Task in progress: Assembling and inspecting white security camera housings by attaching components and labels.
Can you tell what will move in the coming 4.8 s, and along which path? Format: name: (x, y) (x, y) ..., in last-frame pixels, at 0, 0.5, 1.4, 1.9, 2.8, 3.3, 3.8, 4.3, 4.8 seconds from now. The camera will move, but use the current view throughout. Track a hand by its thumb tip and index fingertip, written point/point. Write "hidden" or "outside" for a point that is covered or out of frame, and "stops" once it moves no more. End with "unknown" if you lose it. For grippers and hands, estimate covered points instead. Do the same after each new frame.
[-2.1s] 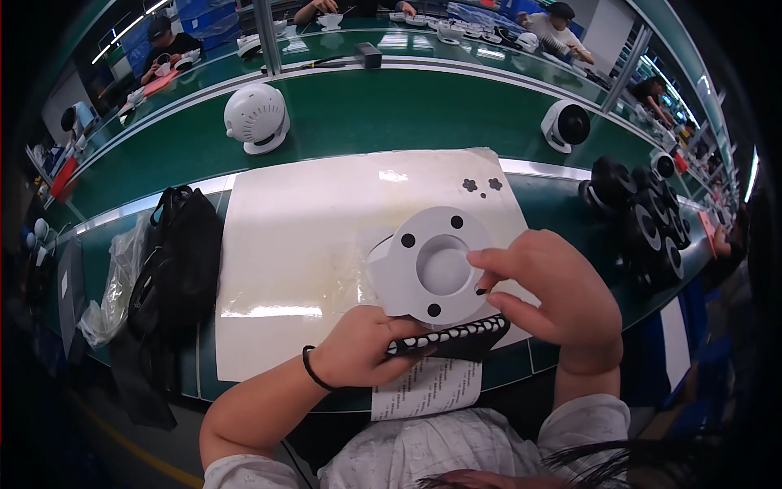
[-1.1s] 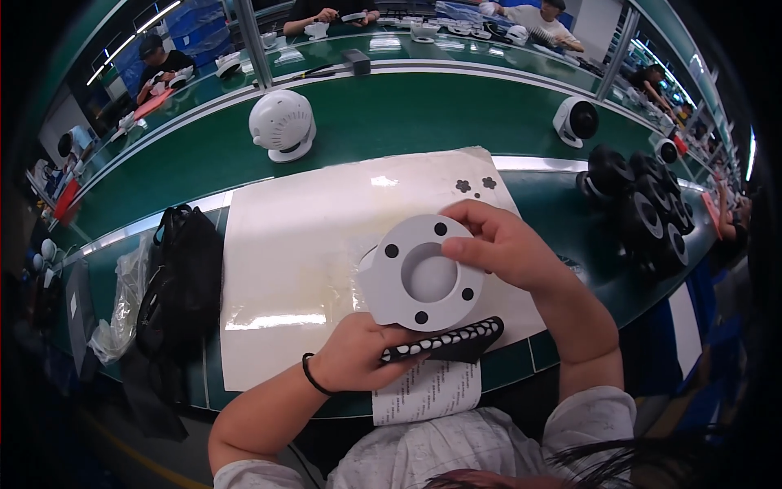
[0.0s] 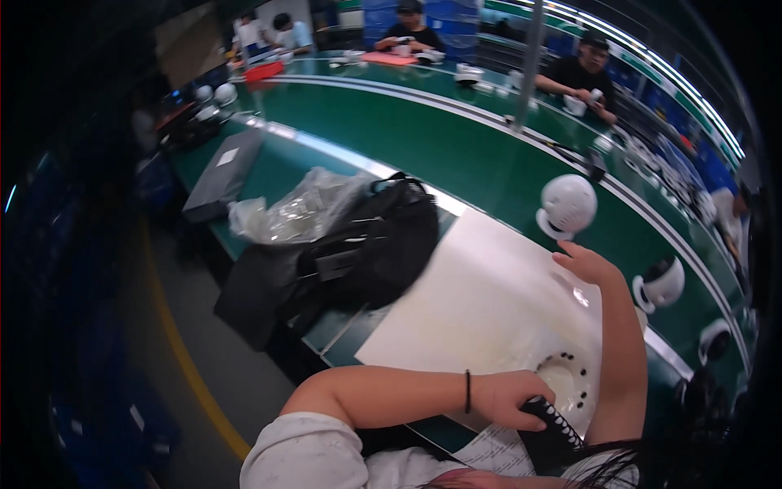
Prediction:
white security camera housing: (567, 205) (595, 215) (602, 394) (595, 391) (578, 371) stops
black adhesive pad sheet with white backing: (549, 433) (548, 416) (543, 443) (541, 457) (565, 406) (568, 414) stops
left hand: (535, 424)/(539, 414) (545, 403)/(545, 396) (526, 435)/(528, 423) (521, 447)/(530, 438) (541, 395)/(532, 386) (538, 401)/(526, 392) (541, 402)/(527, 395) (542, 404)/(530, 398) (540, 407)/(534, 401)
right hand: (557, 257)/(562, 244) (581, 252)/(591, 236) (618, 373)/(613, 371) (616, 374)/(607, 371) (601, 425)/(606, 410) (618, 429)/(628, 408) (609, 443)/(621, 426) (596, 434)/(610, 424) (597, 420)/(613, 405)

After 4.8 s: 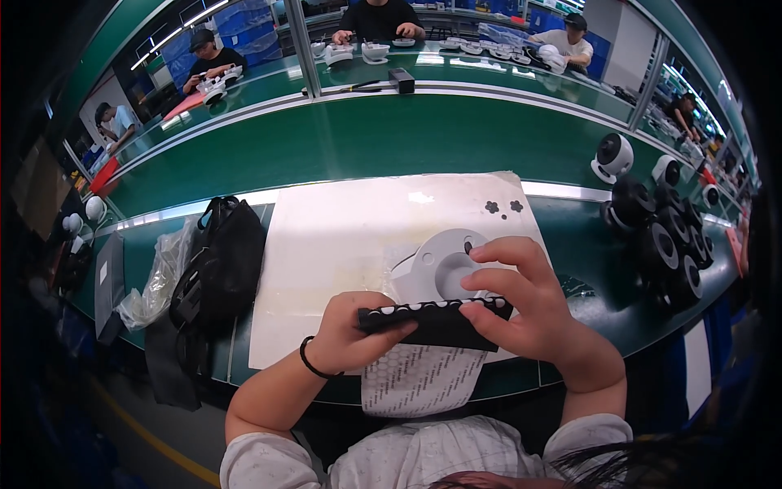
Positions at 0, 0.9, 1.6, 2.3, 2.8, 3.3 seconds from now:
black adhesive pad sheet with white backing: (434, 324) (450, 342) stops
small black rubber foot pad: hidden hidden (465, 199) (465, 191) (431, 247) (423, 254)
small black rubber foot pad: hidden (470, 183) (489, 186) (486, 184) hidden hidden
left hand: (409, 327)/(396, 325) (423, 349)/(424, 339) (423, 351)/(423, 339) stops
right hand: (473, 310)/(472, 288) (478, 250)/(477, 243) (473, 280)/(478, 246) (471, 280)/(476, 241) (452, 251)/(447, 234) (446, 257)/(429, 238)

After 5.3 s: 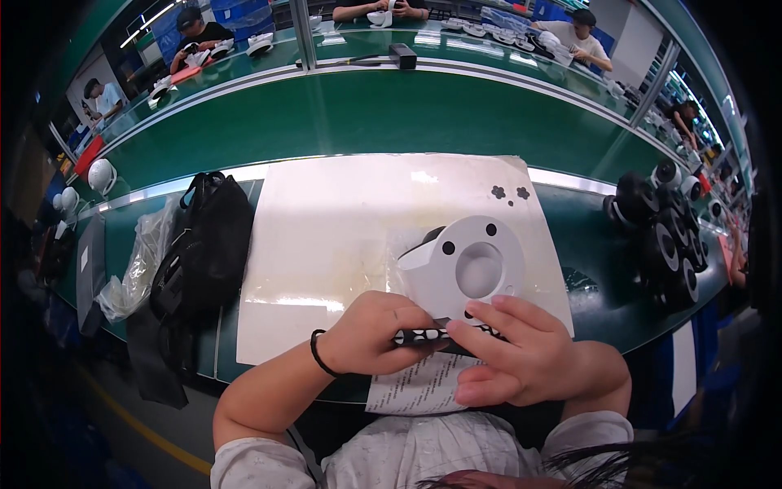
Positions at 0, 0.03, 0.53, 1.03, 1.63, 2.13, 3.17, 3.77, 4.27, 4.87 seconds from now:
white security camera housing: (467, 265) (467, 265) (467, 265) (467, 265) (467, 265) (467, 265) (489, 120) (533, 125) stops
black adhesive pad sheet with white backing: (437, 340) (438, 340) (440, 339) (457, 337) (460, 336) (457, 337) (449, 337) (472, 335) (469, 332) (466, 329)
left hand: (427, 348)/(430, 333) (429, 348)/(430, 333) (433, 348)/(428, 335) (433, 345)/(423, 335) (434, 343)/(428, 334) (428, 344)/(424, 334) (421, 341)/(415, 331) (447, 338)/(438, 323) (446, 334)/(437, 317) (443, 330)/(435, 311)
right hand: (467, 377)/(448, 376) (465, 382)/(446, 383) (481, 341)/(462, 318) (530, 288)/(528, 225) (522, 291)/(520, 229) (519, 299)/(514, 258) (453, 152)/(456, 151) (732, 345)/(718, 370) (641, 445)/(613, 450) (613, 440)/(577, 437)

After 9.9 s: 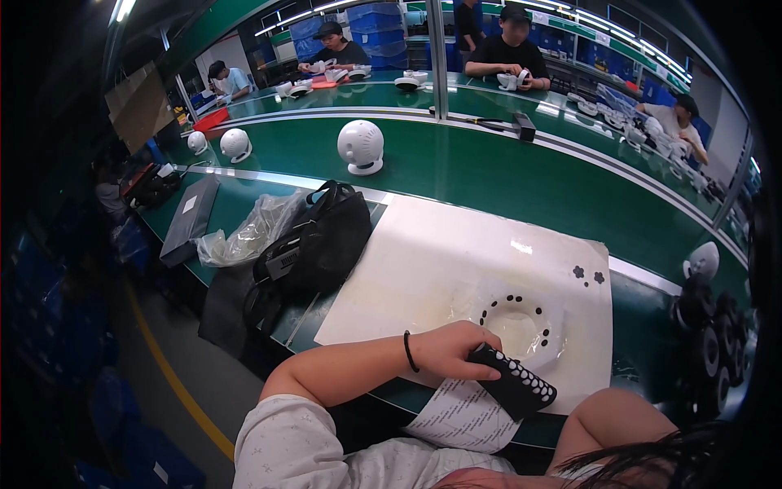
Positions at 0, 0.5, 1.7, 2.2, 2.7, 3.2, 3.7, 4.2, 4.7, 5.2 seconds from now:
right hand: outside outside (608, 474)/(588, 467) outside outside outside/(571, 468) outside outside/(574, 469) (597, 486)/(566, 471) outside

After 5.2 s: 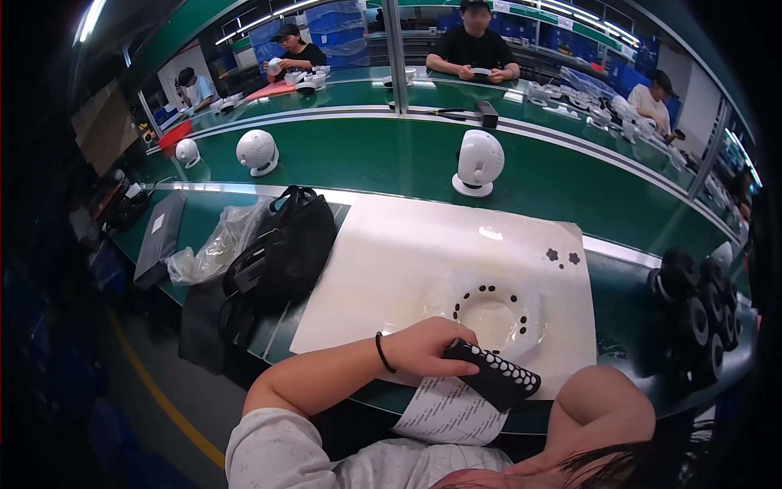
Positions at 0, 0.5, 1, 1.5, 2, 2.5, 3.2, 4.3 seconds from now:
white security camera housing: (479, 163) (479, 163) (479, 163) (479, 163) (536, 168) (540, 246) (516, 290) (516, 290)
black adhesive pad sheet with white backing: (492, 374) (493, 375) (484, 375) (493, 376) (493, 380) (493, 399) (483, 353) (479, 353)
right hand: outside outside (562, 479)/(540, 467) (504, 235)/(520, 216) (519, 207)/(531, 197) (583, 220)/(583, 201) (506, 383)/(512, 335) (506, 361)/(504, 346)

